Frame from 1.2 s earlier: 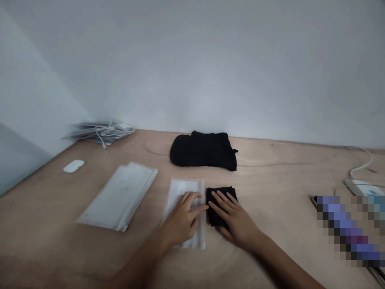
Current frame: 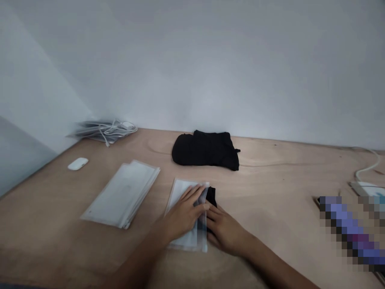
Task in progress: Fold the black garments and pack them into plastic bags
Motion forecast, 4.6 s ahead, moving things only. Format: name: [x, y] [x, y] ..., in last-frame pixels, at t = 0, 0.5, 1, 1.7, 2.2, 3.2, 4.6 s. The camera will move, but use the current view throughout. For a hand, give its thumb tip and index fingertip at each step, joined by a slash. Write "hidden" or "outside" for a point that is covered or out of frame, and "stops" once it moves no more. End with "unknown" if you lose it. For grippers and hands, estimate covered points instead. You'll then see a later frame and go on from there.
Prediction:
black fabric garment: [208, 210] [209, 214] [202, 218] hidden hidden hidden hidden
frosted plastic zip bag: [187, 214] [187, 215] [187, 218] [187, 222] [192, 221] [204, 212] [286, 210]
left hand: [199, 210]/[208, 210] [202, 209]/[208, 211] [202, 227]/[210, 206] [195, 256]/[209, 236] [209, 258]/[209, 259] [173, 195]/[180, 183] [186, 163]/[191, 160]
right hand: [208, 235]/[194, 216] [217, 228]/[204, 214] [210, 225]/[201, 218] [211, 241]/[214, 245] [215, 187]/[215, 191] [192, 207]/[189, 194] [230, 168]/[225, 163]

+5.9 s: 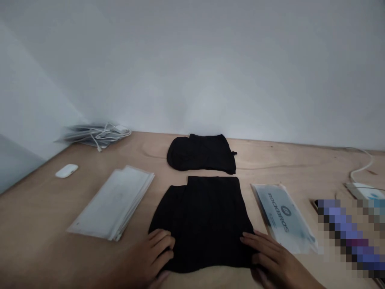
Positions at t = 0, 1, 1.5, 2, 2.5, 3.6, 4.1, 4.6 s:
black fabric garment: [203, 225] [210, 211] [202, 210] [201, 211] [203, 214] [207, 213] [217, 214] [203, 224]
left hand: [162, 265]/[175, 262] [187, 199]/[190, 187] [179, 209]/[179, 191] [168, 205]/[165, 208] [167, 214]/[170, 198] [186, 208]/[183, 207] [200, 206]/[205, 198] [184, 261]/[194, 238]
right hand: [259, 264]/[253, 268] [235, 197]/[233, 190] [225, 210]/[224, 191] [225, 210]/[225, 191] [191, 214]/[190, 195] [216, 200]/[219, 180] [219, 215]/[212, 207] [220, 258]/[206, 241]

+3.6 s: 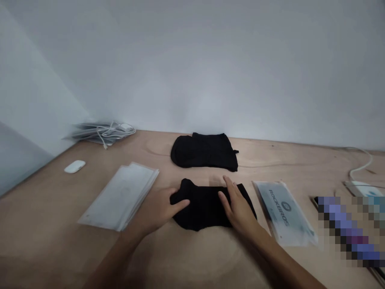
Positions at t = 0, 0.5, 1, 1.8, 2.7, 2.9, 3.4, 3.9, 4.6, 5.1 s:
black fabric garment: [211, 206] [219, 207] [206, 216] [208, 213] [207, 210] [206, 212] [214, 209] [217, 207] [218, 205] [214, 209]
frosted plastic zip bag: [120, 197] [120, 197] [120, 197] [120, 197] [120, 197] [120, 197] [121, 197] [175, 208] [185, 208] [185, 206]
left hand: [190, 200]/[188, 201] [203, 200]/[208, 193] [189, 251]/[198, 229] [193, 204]/[195, 200] [192, 202]/[199, 188] [171, 189]/[175, 180] [140, 189]/[140, 187] [187, 197]/[193, 194] [196, 204]/[204, 204] [196, 201]/[203, 202]
right hand: [219, 194]/[222, 176] [222, 208]/[215, 202] [223, 249]/[210, 232] [225, 211]/[218, 201] [213, 226]/[210, 205] [213, 235]/[209, 213] [214, 232]/[205, 207] [218, 227]/[209, 205] [219, 223]/[205, 203] [215, 229]/[199, 208]

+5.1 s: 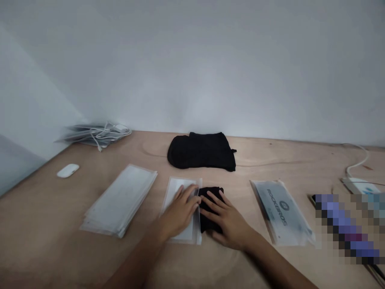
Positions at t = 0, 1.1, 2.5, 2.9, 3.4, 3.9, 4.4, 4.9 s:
black fabric garment: [212, 210] [207, 208] [199, 215] [198, 222] hidden hidden hidden hidden
frosted plastic zip bag: [182, 210] [184, 219] [181, 224] [181, 224] [182, 225] [193, 217] [190, 209] [190, 214]
left hand: [194, 204]/[201, 204] [197, 207]/[203, 208] [195, 211]/[201, 214] [197, 214]/[201, 216] [196, 218]/[202, 222] [203, 249]/[207, 227] [196, 229]/[200, 234] [200, 240]/[205, 247]
right hand: [214, 231]/[197, 210] [208, 228]/[195, 208] [204, 232]/[191, 217] [198, 242]/[188, 221] [195, 236]/[189, 234] [209, 228]/[199, 219] [218, 227]/[213, 225] [212, 231]/[213, 235]

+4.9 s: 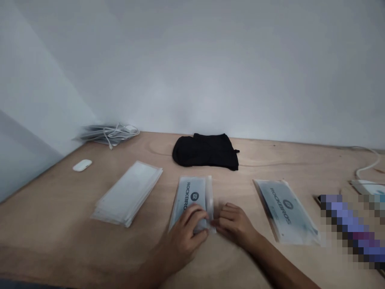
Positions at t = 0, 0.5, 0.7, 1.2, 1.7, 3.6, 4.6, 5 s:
frosted plastic zip bag: [193, 205] [197, 222] [201, 223] [201, 221] [202, 225] [288, 208] [279, 207] [286, 207]
left hand: [202, 232]/[207, 238] [204, 252]/[210, 260] [208, 256]/[211, 247] [204, 245]/[204, 254] [204, 252]/[205, 260] [187, 203]/[191, 194] [187, 186]/[191, 186] [191, 164]/[194, 163]
right hand: [214, 224]/[215, 229] [223, 203]/[222, 209] [229, 198]/[225, 199] [229, 201]/[223, 200] [229, 204]/[224, 203] [304, 195]/[302, 191] [269, 199]/[270, 185] [231, 169]/[227, 161]

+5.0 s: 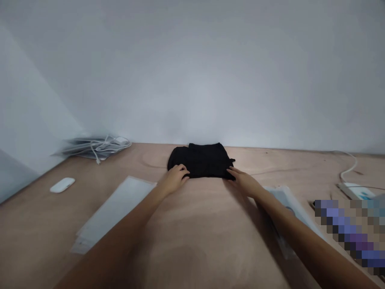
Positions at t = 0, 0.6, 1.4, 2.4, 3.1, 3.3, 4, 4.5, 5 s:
black fabric garment: [201, 161] [200, 160] [207, 198] [212, 251] [209, 227] [209, 227] [205, 230] [202, 229] [221, 230]
left hand: [189, 176]/[191, 176] [188, 173]/[191, 175] [179, 232]/[182, 231] [164, 271]/[173, 259] [194, 228]/[193, 206] [191, 228]/[192, 207] [168, 229]/[167, 232] [161, 230]/[163, 209] [208, 218]/[214, 214]
right hand: [230, 180]/[226, 171] [237, 178]/[230, 174] [259, 231]/[252, 232] [275, 270]/[267, 272] [237, 205]/[236, 200] [238, 205]/[237, 201] [208, 234]/[199, 218] [197, 237]/[190, 220] [222, 234]/[216, 221]

